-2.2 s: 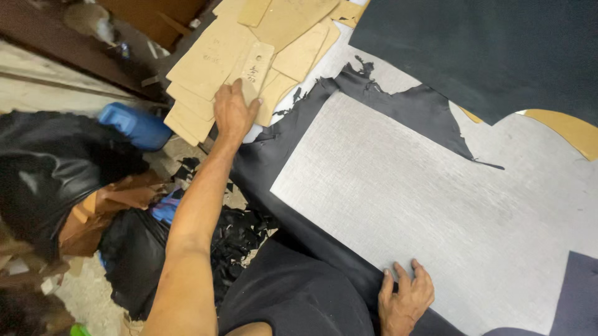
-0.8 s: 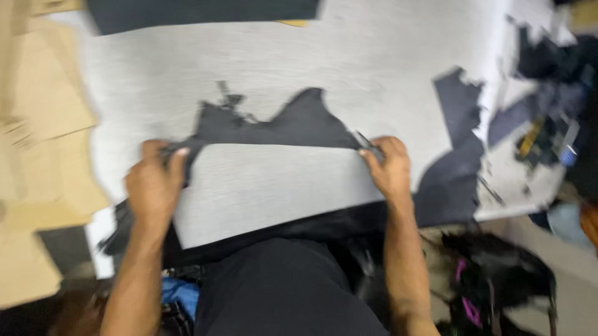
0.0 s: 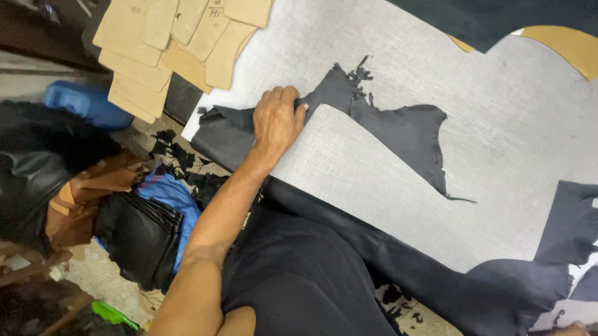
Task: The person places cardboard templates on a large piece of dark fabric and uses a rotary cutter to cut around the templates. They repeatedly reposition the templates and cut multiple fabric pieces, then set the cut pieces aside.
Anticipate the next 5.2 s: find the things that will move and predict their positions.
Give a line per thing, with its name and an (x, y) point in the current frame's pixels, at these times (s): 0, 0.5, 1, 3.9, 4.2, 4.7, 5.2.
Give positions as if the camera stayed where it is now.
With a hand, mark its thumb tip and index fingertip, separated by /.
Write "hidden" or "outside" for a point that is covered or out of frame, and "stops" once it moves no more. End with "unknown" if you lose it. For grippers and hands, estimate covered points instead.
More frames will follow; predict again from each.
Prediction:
large black leather hide: (327, 215) (291, 209) (316, 205) (455, 157) (451, 153) (479, 174) (413, 152)
silver cutting knife: (367, 149) (279, 100) (355, 115) hidden hidden outside outside
left hand: (305, 106)/(298, 97) (304, 103)/(290, 97) (303, 100)/(293, 94) (271, 84)/(254, 64) (250, 89)/(241, 94) (414, 128)/(407, 78) (531, 306)/(571, 287)

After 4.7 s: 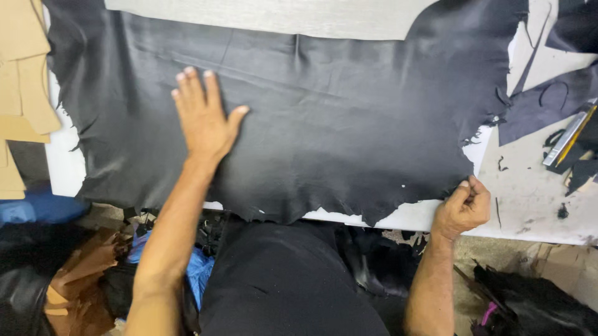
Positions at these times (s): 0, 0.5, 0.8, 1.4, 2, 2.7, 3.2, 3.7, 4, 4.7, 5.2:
large black leather hide: (294, 121) (289, 119) (298, 126) (95, 189) outside outside outside outside outside outside (443, 199)
large taped cardboard template: outside outside outside outside outside hidden hidden outside (214, 106) (307, 115) (304, 112)
left hand: (248, 106)/(205, 69) (448, 204)/(472, 167) (291, 139)/(282, 95) (133, 103)/(111, 80) outside unknown
right hand: (468, 184)/(470, 178) (480, 182)/(484, 180) (471, 175)/(480, 173) (251, 124)/(267, 89) outside (240, 155)/(238, 147) (291, 218)/(293, 210) (283, 220)/(284, 212) (334, 235)/(335, 227) (453, 188)/(465, 175) (492, 151)/(501, 149)

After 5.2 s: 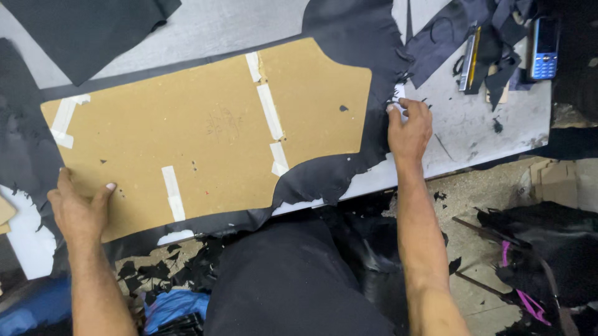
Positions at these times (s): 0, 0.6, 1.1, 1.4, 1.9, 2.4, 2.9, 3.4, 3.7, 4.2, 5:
large black leather hide: (318, 177) (330, 177) (324, 180) (308, 168) (308, 168) (308, 168) (308, 168) (308, 168) (308, 168) (74, 151) (131, 164)
large taped cardboard template: (210, 140) (210, 140) (221, 132) (211, 123) (212, 125) (204, 124) (204, 121) (202, 117) (203, 92) (238, 110) (174, 153)
left hand: (113, 188)/(62, 173) (348, 145)/(348, 99) (359, 142)/(361, 94) (342, 127)/(344, 81) (115, 231)/(81, 208) (120, 227)/(89, 209) (127, 217)/(97, 204) (129, 209)/(99, 196) (118, 194)/(84, 179) (101, 210)/(69, 205) (8, 111)/outside
right hand: (390, 108)/(399, 103) (383, 92)/(394, 93) (388, 92)/(400, 91) (344, 141)/(353, 124) (336, 148)/(346, 133) (337, 145)/(344, 129) (354, 138)/(354, 123) (350, 136)/(351, 121) (348, 119)/(351, 103) (342, 130)/(347, 118) outside

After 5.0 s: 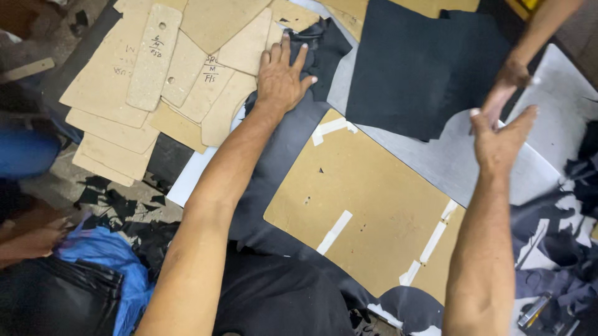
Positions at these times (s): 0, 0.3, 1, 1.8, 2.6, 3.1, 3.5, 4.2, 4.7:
large black leather hide: (280, 154) (267, 156) (280, 144) (433, 278) (411, 280) (391, 276) stops
large taped cardboard template: (374, 210) (374, 210) (390, 203) (393, 183) (420, 194) stops
silver cutting knife: (533, 310) (533, 310) (533, 310) (533, 310) (533, 310) (533, 310) (533, 310) (545, 281) (549, 270)
left hand: (315, 80)/(304, 45) (316, 66)/(305, 31) (270, 142)/(252, 132) (327, 176)/(330, 168) (473, 284)/(494, 262) (469, 278)/(488, 255) (469, 280)/(487, 257) stops
right hand: (474, 112)/(539, 105) (490, 120)/(521, 116) (413, 248)/(417, 242) (437, 294)/(443, 288) (492, 262)/(501, 264) (526, 301)/(534, 299) (517, 288)/(531, 286) (525, 284)/(531, 283) (522, 263)/(534, 268)

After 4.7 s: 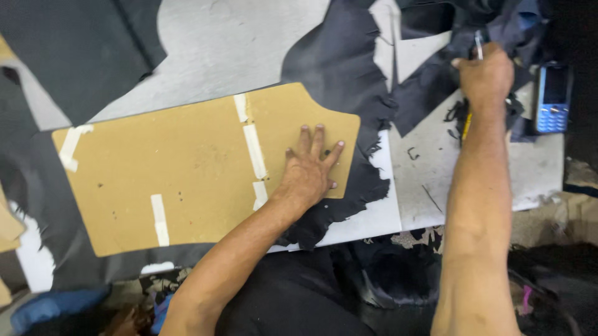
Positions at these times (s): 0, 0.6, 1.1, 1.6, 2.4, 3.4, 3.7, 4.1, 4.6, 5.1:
large black leather hide: (322, 219) (322, 219) (322, 219) (322, 219) (278, 205) (55, 240) stops
large taped cardboard template: (201, 163) (201, 163) (178, 172) (181, 172) (199, 176) stops
dark cut leather panel: (89, 51) (89, 51) (89, 51) hidden hidden (66, 28) (85, 95) stops
silver cutting knife: (479, 47) (343, 156) (294, 203) (295, 200) (341, 187) outside (53, 212) (98, 265) (75, 256) (22, 166)
left hand: (335, 185)/(341, 142) (258, 184)/(250, 153) (107, 256)/(84, 237) (111, 259)/(90, 240) (70, 271)/(62, 276) (127, 226)/(94, 207) (149, 219)/(134, 203) (142, 217)/(127, 198) (146, 233)/(143, 212) (145, 248)/(128, 222)
right hand: (456, 64)/(479, 53) (351, 155)/(359, 140) (311, 199)/(321, 184) (310, 193)/(317, 176) (361, 175)/(366, 159) (101, 27)/(94, 21) (91, 185)/(78, 190) (119, 236)/(120, 232) (119, 249)/(111, 248) (73, 157)/(70, 162)

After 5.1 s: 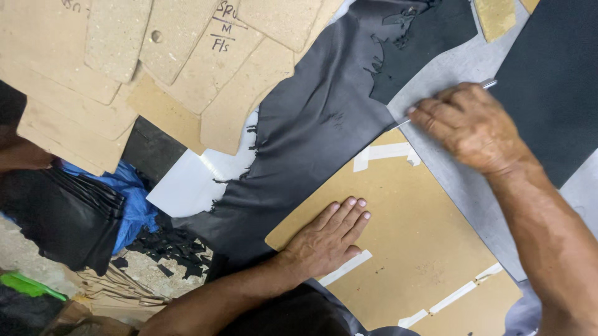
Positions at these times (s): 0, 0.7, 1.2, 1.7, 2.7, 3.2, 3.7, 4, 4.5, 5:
large black leather hide: (299, 149) (299, 149) (299, 149) (299, 149) (299, 149) (299, 149) (299, 149) (299, 149) (299, 149) (374, 270)
silver cutting knife: (439, 105) (498, 261) (511, 220) (524, 247) (513, 246) (506, 267) (502, 286) (489, 281) (441, 332) (502, 277)
left hand: (359, 251)/(365, 210) (379, 223)/(386, 187) (463, 286)/(487, 246) (464, 284)/(489, 245) (477, 286)/(508, 252) (479, 291)/(509, 254) (470, 282)/(500, 274) (461, 299)/(495, 278) (460, 299)/(493, 283) (463, 304)/(496, 281)
right hand: (430, 123)/(410, 108) (496, 270)/(507, 264) (509, 232)/(516, 222) (528, 258)/(531, 249) (507, 257)/(516, 249) (504, 280)/(509, 271) (504, 298)/(506, 289) (483, 287)/(487, 283) outside/(441, 333) (493, 276)/(491, 276)

